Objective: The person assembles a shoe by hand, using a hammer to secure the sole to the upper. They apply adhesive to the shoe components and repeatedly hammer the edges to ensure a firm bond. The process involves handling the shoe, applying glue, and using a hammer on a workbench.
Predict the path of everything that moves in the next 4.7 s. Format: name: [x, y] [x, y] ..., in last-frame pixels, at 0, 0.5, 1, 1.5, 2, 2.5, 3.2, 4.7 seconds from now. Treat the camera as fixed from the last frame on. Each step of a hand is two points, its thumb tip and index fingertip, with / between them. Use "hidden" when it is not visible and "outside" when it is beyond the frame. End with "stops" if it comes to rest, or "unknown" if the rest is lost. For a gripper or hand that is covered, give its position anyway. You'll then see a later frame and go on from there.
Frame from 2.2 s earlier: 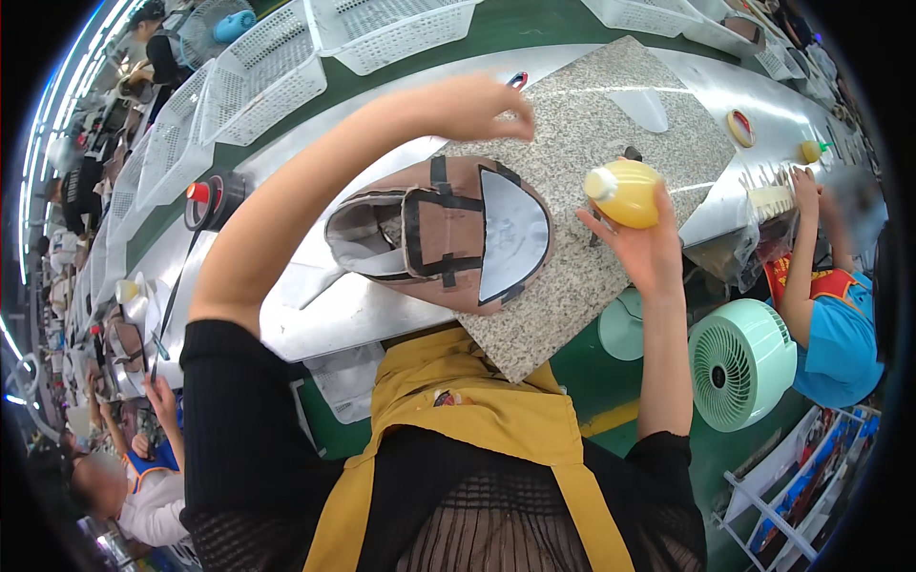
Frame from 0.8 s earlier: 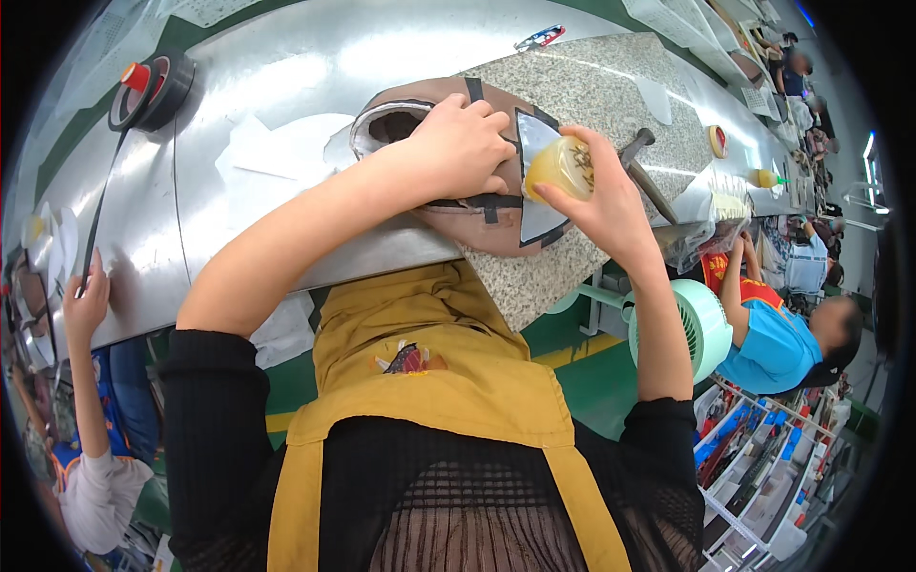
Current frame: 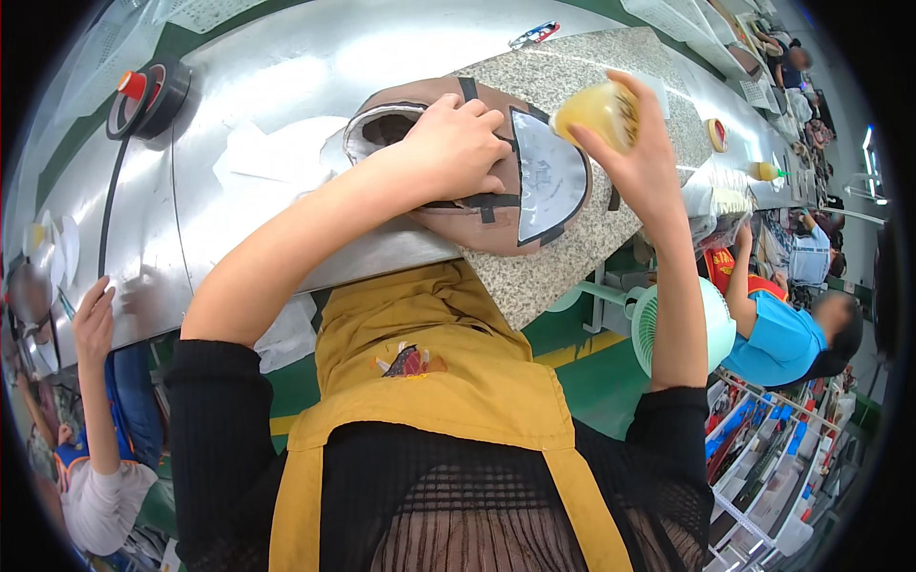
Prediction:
yellow glue bottle: [595, 117] [574, 114] [583, 214] [563, 126] [586, 183] [577, 155] [586, 198] [704, 96]
right hand: [576, 128]/[615, 73] [560, 124]/[580, 74] [577, 211]/[591, 158] [544, 136]/[567, 86] [585, 187]/[597, 129] [562, 165]/[579, 112] [565, 208]/[595, 153] [681, 88]/[708, 79]

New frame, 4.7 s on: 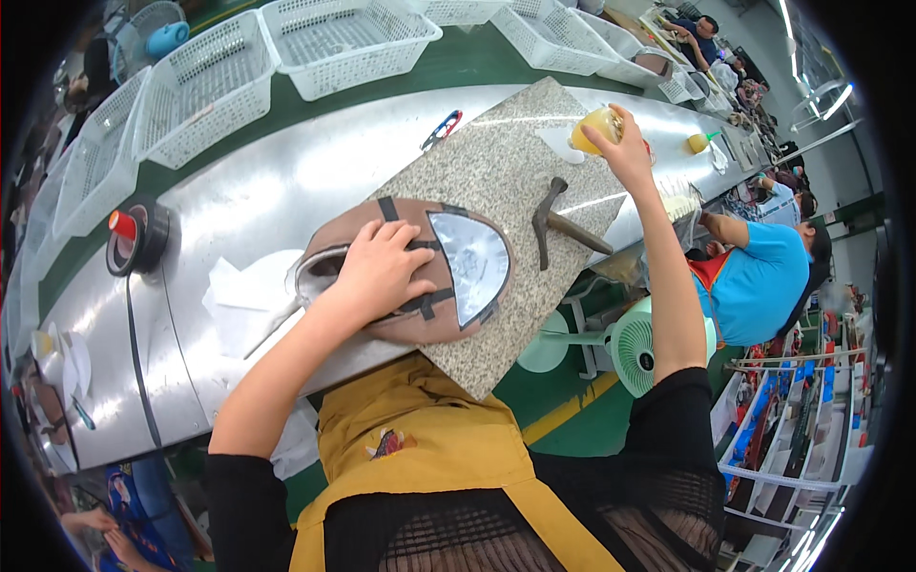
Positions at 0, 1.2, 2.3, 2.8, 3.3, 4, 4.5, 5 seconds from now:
brown shoe upper with black straps: [408, 272] [409, 260] [410, 253] [448, 291] [450, 310] [461, 329] [506, 379] [556, 438]
left hand: [427, 287]/[427, 256] [352, 239]/[342, 226] [305, 261]/[350, 250] [350, 297]/[372, 296] [354, 300]/[378, 299] [380, 314]/[420, 321] [463, 344]/[475, 355] [548, 405]/[540, 401]
right hand: [583, 129]/[608, 107] [584, 211]/[589, 191] [449, 241]/[472, 225] [556, 251]/[555, 235] [482, 357]/[467, 347] [492, 295]/[481, 280] [577, 346]/[571, 336] [561, 405]/[546, 384]

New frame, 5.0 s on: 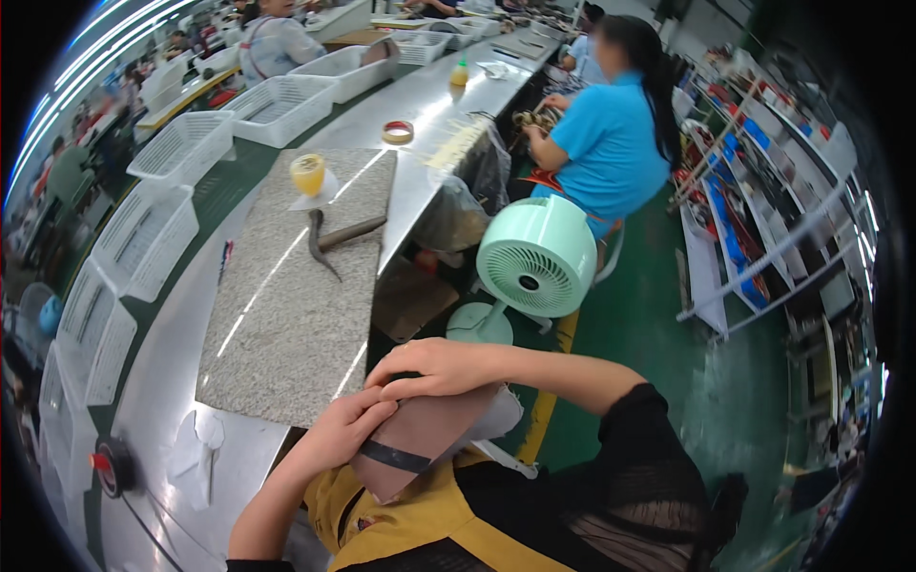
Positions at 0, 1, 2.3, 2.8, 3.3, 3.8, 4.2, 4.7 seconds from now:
brown shoe upper with black straps: [429, 426] [367, 488] [366, 434] [376, 431] [370, 442] [378, 447] [372, 440] [371, 434]
left hand: [391, 404]/[397, 404] [332, 485]/[329, 470] [336, 429]/[330, 415] [356, 436]/[346, 423] [346, 453]/[336, 438] [337, 454]/[339, 442] [338, 447]/[339, 437] [343, 456]/[329, 435]
right hand: [389, 399]/[378, 389] [342, 474]/[354, 460] [376, 399]/[377, 393] [384, 399]/[382, 394] [386, 402]/[386, 398] [388, 399]/[393, 395] [383, 395]/[384, 390] [386, 389]/[386, 385]

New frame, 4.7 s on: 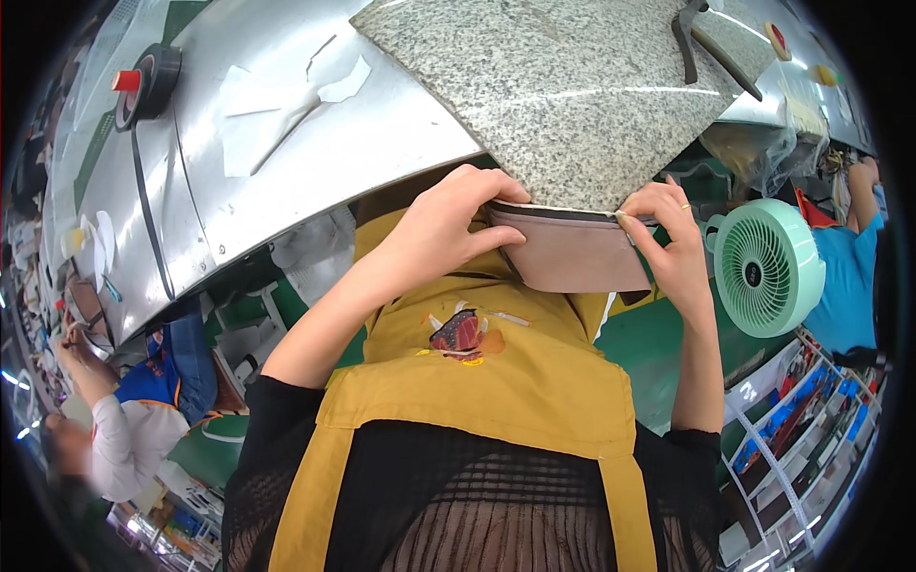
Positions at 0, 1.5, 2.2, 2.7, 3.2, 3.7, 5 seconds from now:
brown shoe upper with black straps: [570, 249] [559, 305] [561, 321] [569, 289] [579, 283] [583, 244] [591, 247]
metal hammer: [696, 33] [696, 33] [696, 33] [696, 33] [696, 33] [696, 33] [728, 73]
left hand: [515, 241]/[522, 201] [520, 270]/[545, 265] [556, 323]/[557, 286] [518, 277]/[536, 239] [577, 246]/[574, 235] [574, 199]/[576, 190] [561, 220]/[592, 207]
right hand: [628, 223]/[632, 218] [632, 288]/[634, 281] [587, 303]/[587, 274] [599, 282]/[600, 268] [617, 247]/[619, 242] [615, 194]/[622, 195] [712, 96]/[701, 94]

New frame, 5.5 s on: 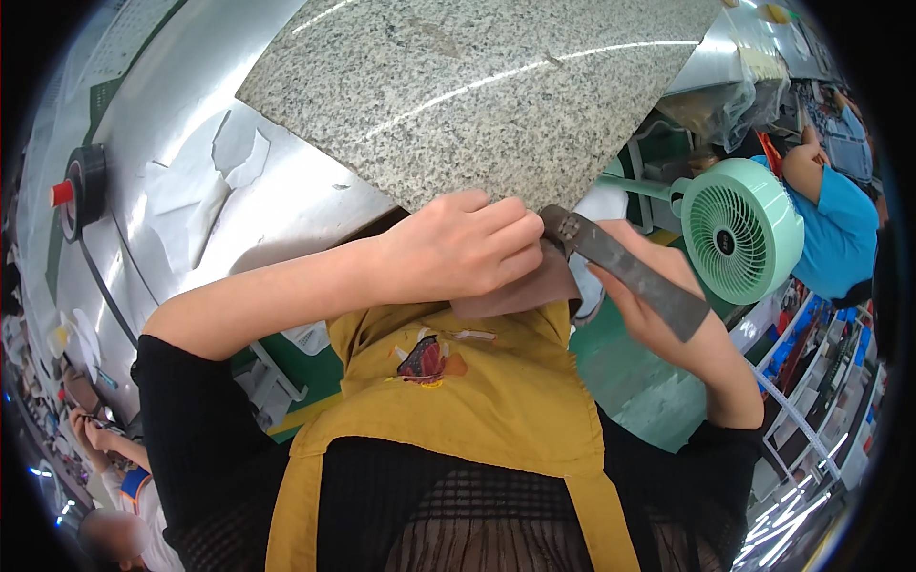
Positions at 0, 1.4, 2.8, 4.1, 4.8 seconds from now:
brown shoe upper with black straps: [524, 283] [511, 275] [503, 278] [486, 282] [472, 284]
metal hammer: [618, 263] [619, 274] [589, 273] [546, 297] [519, 306]
left hand: [490, 252]/[515, 238] [470, 237]/[495, 230] [450, 239]/[474, 232] [441, 238]/[457, 232] [436, 243]/[448, 237]
right hand: [605, 270]/[596, 237] [593, 284]/[579, 241] [572, 291]/[554, 241] [543, 298]/[524, 251] [528, 302]/[515, 256]

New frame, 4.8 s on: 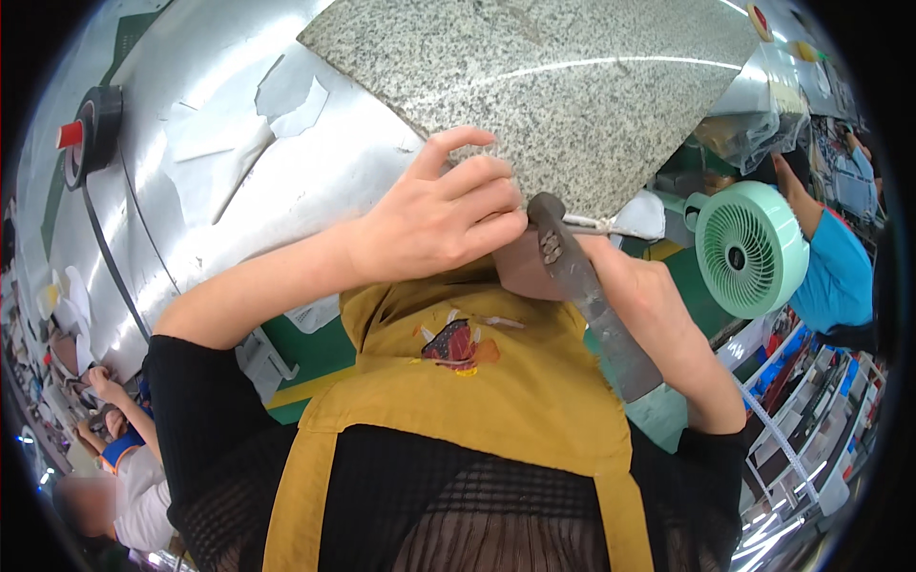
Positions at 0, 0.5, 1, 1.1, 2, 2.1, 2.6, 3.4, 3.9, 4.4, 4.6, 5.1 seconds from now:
brown shoe upper with black straps: [527, 265] [527, 264] [578, 283] [572, 279] [581, 292] [583, 260] [581, 259] [579, 257] [552, 265] [570, 261] [546, 266] [565, 264]
metal hammer: [584, 289] [582, 280] [689, 250] [691, 253] [637, 252] [648, 224] [677, 262] [668, 257] [617, 285] [657, 261] [601, 292] [638, 267]
left hand: [493, 220]/[509, 215] [494, 217]/[503, 212] [534, 232]/[541, 225] [555, 224]/[559, 217] [577, 248]/[577, 237] [571, 224]/[570, 216] [536, 229]/[555, 215] [526, 233]/[551, 219] [522, 231]/[544, 218] [512, 233]/[540, 220] [511, 232]/[534, 217] [505, 233]/[532, 226]
right hand: [581, 288]/[576, 242] [572, 278]/[570, 239] [663, 258]/[644, 237] [661, 267]/[647, 244] [628, 257]/[644, 230] [643, 228]/[654, 198] [644, 276]/[643, 238] [639, 284]/[635, 223] [616, 283]/[607, 241] [623, 283]/[617, 230] [602, 284]/[594, 242] [614, 288]/[603, 238]

